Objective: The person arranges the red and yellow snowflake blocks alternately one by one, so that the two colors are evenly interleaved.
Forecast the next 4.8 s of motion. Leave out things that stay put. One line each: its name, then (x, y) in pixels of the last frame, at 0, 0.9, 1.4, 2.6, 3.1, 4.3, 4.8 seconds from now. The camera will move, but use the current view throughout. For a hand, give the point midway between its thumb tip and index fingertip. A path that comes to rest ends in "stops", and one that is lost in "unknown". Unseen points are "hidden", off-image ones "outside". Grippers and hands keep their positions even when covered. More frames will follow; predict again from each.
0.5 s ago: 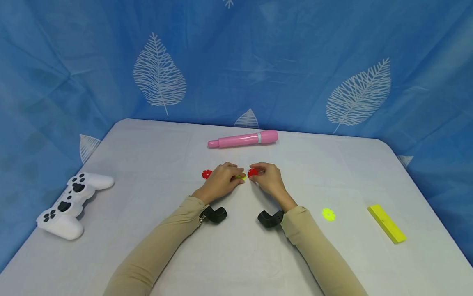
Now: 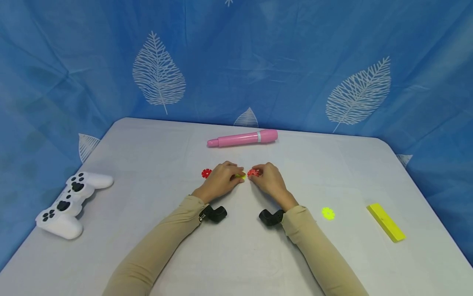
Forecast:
left hand: (246, 178) (246, 178) (248, 178) (258, 179) stops
right hand: (252, 173) (253, 174) (266, 181) (333, 210) (331, 215) stops

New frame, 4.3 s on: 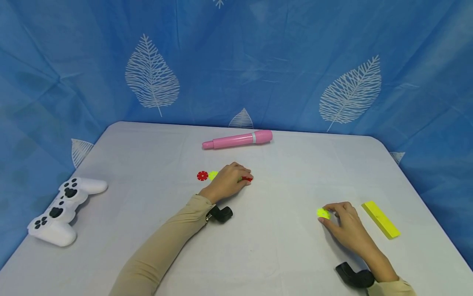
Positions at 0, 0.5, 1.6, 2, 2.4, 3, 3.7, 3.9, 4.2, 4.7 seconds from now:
yellow snowflake block: (323, 213) (323, 215) (314, 221) (309, 221) (294, 211) (267, 181) (260, 175) stops
right hand: (325, 215) (325, 215) (310, 223) (305, 223) (291, 212) (265, 181) (257, 175) (258, 176) (260, 175) (261, 173)

